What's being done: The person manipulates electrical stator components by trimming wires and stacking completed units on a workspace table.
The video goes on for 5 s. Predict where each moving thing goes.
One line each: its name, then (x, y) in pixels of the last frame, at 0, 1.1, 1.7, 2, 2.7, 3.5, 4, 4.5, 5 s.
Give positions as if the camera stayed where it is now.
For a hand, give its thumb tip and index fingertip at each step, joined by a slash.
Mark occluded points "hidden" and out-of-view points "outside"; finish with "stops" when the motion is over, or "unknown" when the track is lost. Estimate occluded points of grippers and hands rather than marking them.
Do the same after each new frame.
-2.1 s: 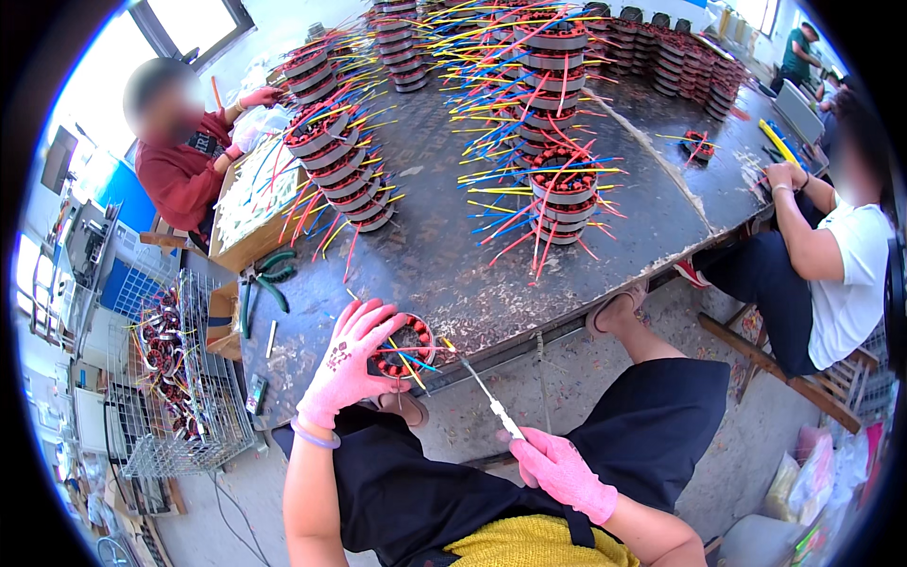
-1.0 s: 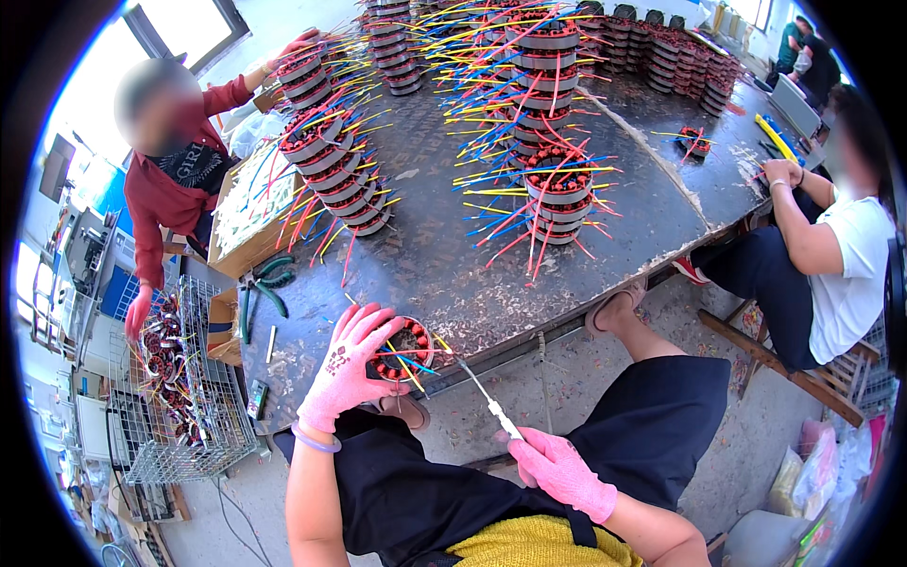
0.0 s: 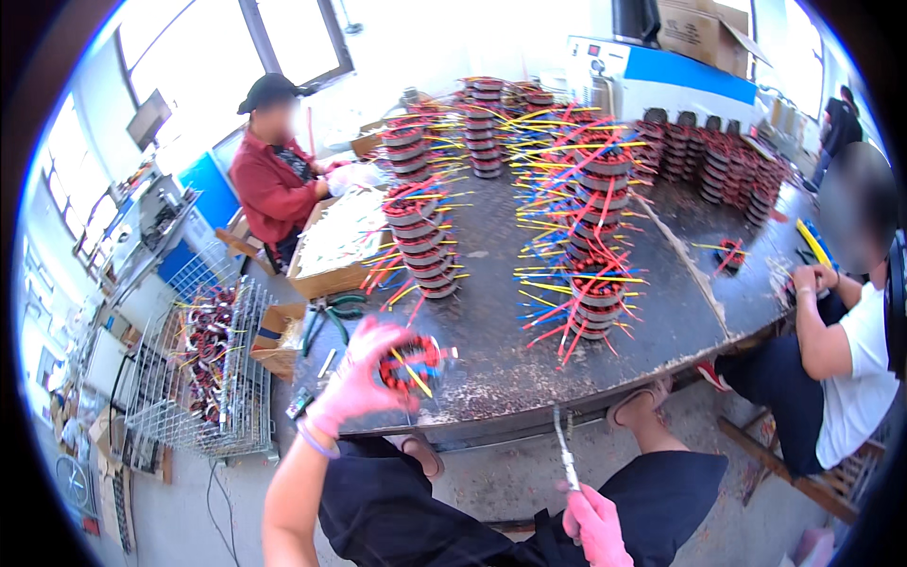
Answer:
slim white-handled gas torch: (570, 468) (633, 444) (637, 450) (641, 451) (637, 447) (630, 450) (639, 449) stops
red-wound stator with colored leads: (410, 366) (402, 190) (405, 191) (393, 197) (405, 190) (386, 202) (405, 196) stops
left hand: (410, 402)/(407, 334) (407, 212)/(401, 169) (406, 224)/(394, 172) (392, 229)/(371, 181) (389, 233)/(376, 172) (391, 235)/(369, 178) (411, 222)/(394, 170) (410, 217)/(397, 171) (406, 215)/(390, 172)
right hand: (571, 492)/(561, 504) (635, 472)/(627, 501) (639, 477)/(632, 505) (640, 480)/(631, 503) (639, 476)/(619, 480) (634, 478)/(624, 505) (641, 475)/(632, 503) stops

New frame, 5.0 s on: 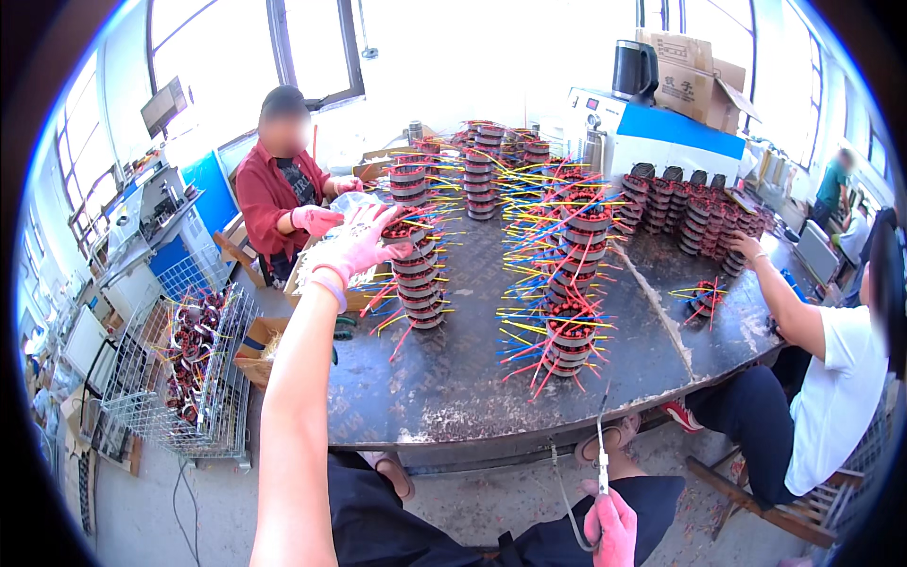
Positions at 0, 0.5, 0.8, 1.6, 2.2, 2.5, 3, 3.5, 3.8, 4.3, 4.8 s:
slim white-handled gas torch: (604, 471) (600, 473) (624, 467) (632, 450) (630, 437) (633, 438) (643, 448) (653, 442) (650, 436) (639, 436) (638, 432)
red-wound stator with colored leads: (407, 230) (417, 228) (417, 228) (391, 226) (394, 222) (400, 218) (404, 217) (409, 217) (409, 211) (404, 209) (394, 206)
stack of wired stators: (419, 283) (419, 283) (419, 283) (390, 252) (402, 273) (410, 272) (417, 274) (423, 271) (423, 264) (419, 264) (406, 254)
left hand: (407, 250)/(396, 207) (418, 325)/(408, 312) (446, 312)/(434, 291) (400, 313)/(379, 297) (415, 313)/(389, 284) (416, 315)/(392, 282) (450, 308)/(404, 306) (445, 308)/(411, 298) (434, 308)/(412, 290) (446, 304)/(399, 296) (433, 294)/(391, 293)
right hand: (604, 496)/(596, 522) (602, 499)/(591, 513) (633, 494)/(618, 511) (631, 476)/(610, 475) (630, 462)/(612, 450) (631, 460)/(613, 452) (641, 474)/(627, 483) (653, 464)/(642, 488) (651, 459)/(638, 484) (639, 459)/(628, 484) (632, 456)/(617, 441)

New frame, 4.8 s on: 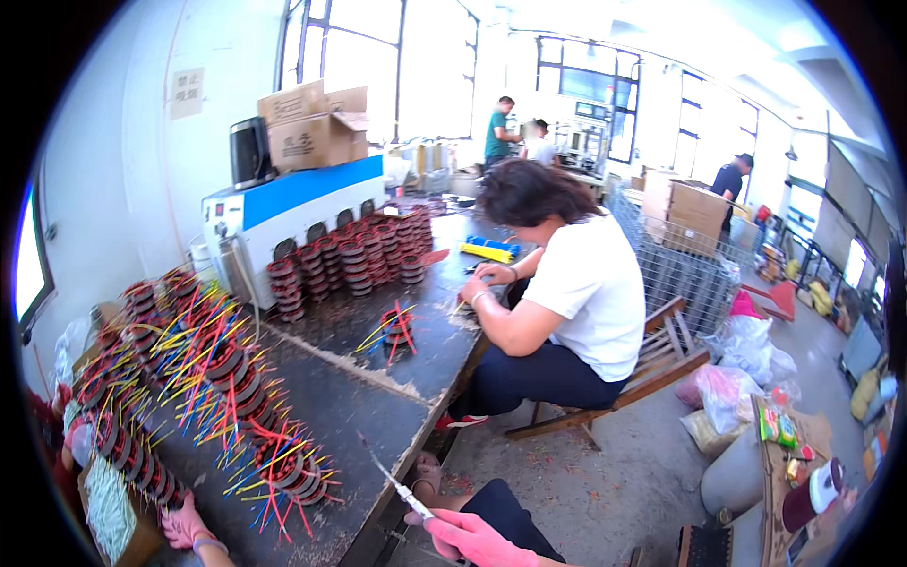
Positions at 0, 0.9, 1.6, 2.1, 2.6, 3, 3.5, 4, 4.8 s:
slim white-handled gas torch: (411, 500) (412, 499) (405, 502) (426, 491) (409, 496) (425, 496) (429, 488) (406, 479) (421, 500)
red-wound stator with colored leads: (105, 432) (110, 432) (109, 431) (122, 416) (121, 433) (118, 435) (120, 431) (108, 411) (101, 420)
stack of wired stators: (143, 472) (145, 471) (144, 470) (161, 461) (163, 480) (161, 483) (162, 478) (141, 456) (136, 464)
left hand: (187, 493)/(163, 514) (188, 497)/(158, 502) (190, 489)/(160, 505) (205, 494)/(178, 486) (204, 520)/(167, 505) (197, 513)/(211, 515) (178, 499)/(197, 509) (157, 482)/(168, 486) (259, 490)/(237, 466)
right hand: (426, 523)/(404, 519) (424, 519)/(403, 518) (423, 523)/(406, 528) (443, 511)/(426, 517) (429, 512)/(438, 534) (446, 515)/(427, 520) (446, 502)/(462, 526) (426, 493)/(445, 519) (437, 518)/(421, 520)

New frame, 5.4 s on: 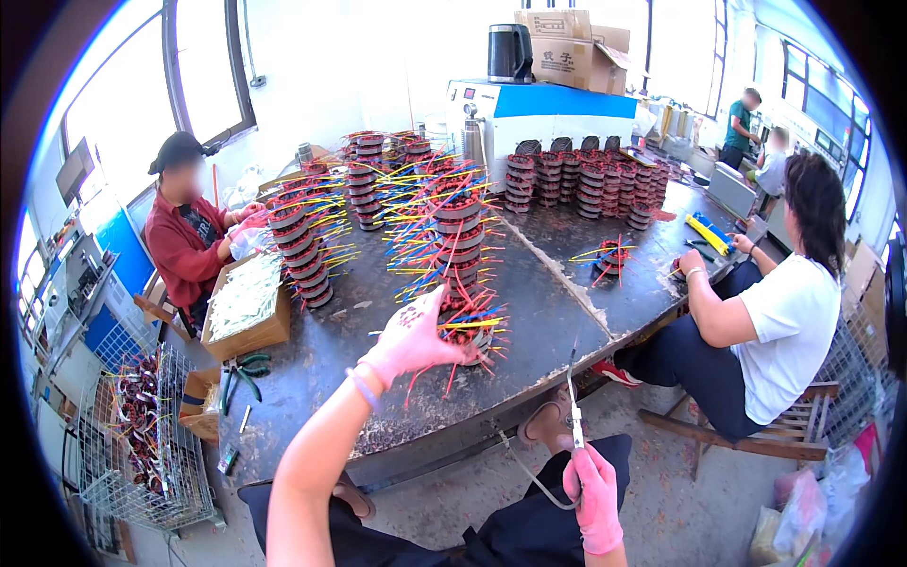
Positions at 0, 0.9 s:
slim white-handled gas torch: (577, 424) (501, 438)
red-wound stator with colored leads: (459, 326) (351, 431)
left hand: (466, 357)/(440, 290) (394, 403)/(372, 349)
right hand: (579, 451)/(559, 445) (508, 464)/(489, 455)

